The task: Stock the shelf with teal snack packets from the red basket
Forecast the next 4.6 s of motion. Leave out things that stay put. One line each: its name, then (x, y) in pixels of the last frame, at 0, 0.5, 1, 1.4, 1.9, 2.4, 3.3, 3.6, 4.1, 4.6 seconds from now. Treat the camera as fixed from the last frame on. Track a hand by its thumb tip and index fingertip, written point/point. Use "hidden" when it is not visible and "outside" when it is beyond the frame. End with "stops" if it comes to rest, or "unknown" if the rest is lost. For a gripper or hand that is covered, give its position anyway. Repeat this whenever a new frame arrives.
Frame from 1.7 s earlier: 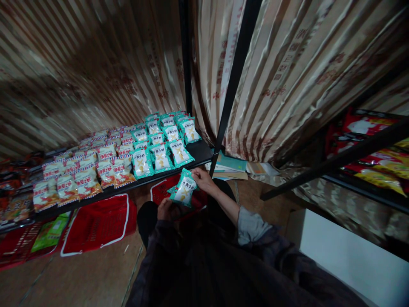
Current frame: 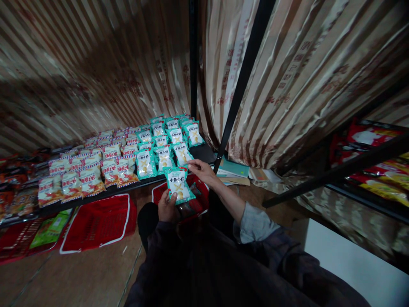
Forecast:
left hand: (176, 193)/(173, 188) (179, 194)/(176, 189) (180, 192)/(177, 186) (183, 188)/(178, 182) (182, 186)/(177, 182) (184, 187)/(179, 182) (165, 177)/(163, 173) (165, 171)/(165, 170) (175, 173)/(169, 172) (171, 171)/(165, 172)
right hand: (188, 167)/(186, 165) (186, 169)/(188, 168) (186, 168)/(188, 169) (184, 169)/(186, 170) (183, 169)/(183, 170) (182, 170)/(184, 173) (183, 185)/(179, 176) (184, 188)/(179, 177) (185, 190)/(180, 179) (185, 188)/(180, 182)

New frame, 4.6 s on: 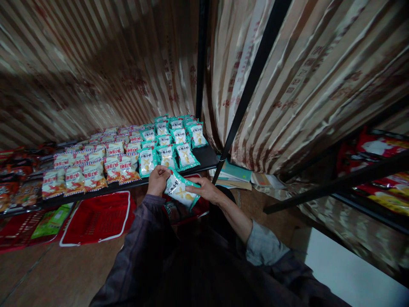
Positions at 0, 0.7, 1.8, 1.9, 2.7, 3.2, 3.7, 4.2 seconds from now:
teal snack packet: (183, 189) (182, 191) (188, 180) (188, 179) (185, 173) (176, 184) (186, 191) (188, 191)
left hand: (173, 171)/(167, 171) (173, 169)/(170, 169) (173, 169)/(170, 168) (177, 171)/(173, 171) (178, 177)/(175, 173) (178, 179)/(181, 175) (184, 189)/(189, 182) (176, 179)/(180, 175)
right hand: (187, 189)/(181, 183) (189, 190)/(183, 182) (193, 181)/(188, 176) (193, 180)/(189, 176) (188, 184)/(188, 168) (183, 194)/(179, 179) (191, 170)/(189, 170) (192, 170)/(193, 172)

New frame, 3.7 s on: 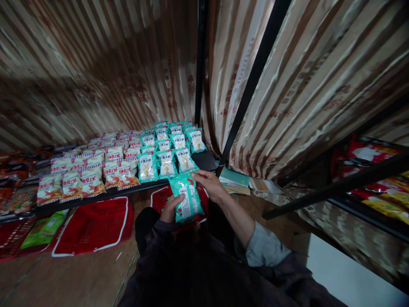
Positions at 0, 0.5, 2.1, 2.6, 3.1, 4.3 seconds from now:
teal snack packet: (186, 196) (189, 197) (179, 183) (178, 183) (186, 182) (196, 183)
left hand: (184, 194)/(190, 188) (177, 185)/(180, 181) (163, 172)/(166, 172) (171, 179)/(167, 174) (172, 174)/(178, 169) (192, 187)/(190, 183)
right hand: (191, 175)/(190, 176) (192, 175)/(194, 177) (192, 191)/(190, 182) (191, 191)/(187, 177) (184, 199)/(189, 174) (203, 181)/(197, 179)

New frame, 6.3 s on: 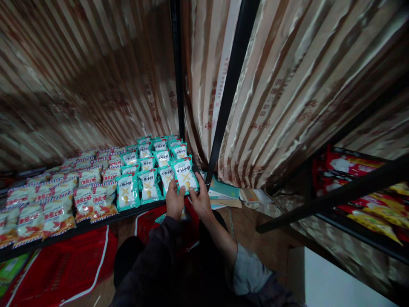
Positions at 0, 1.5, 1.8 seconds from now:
teal snack packet: (185, 176) (185, 164) (184, 163)
left hand: (184, 186)/(177, 178) (197, 174)/(190, 165) (193, 173)/(190, 166)
right hand: (192, 188)/(196, 174) (190, 177)/(191, 166) (187, 177)/(187, 167)

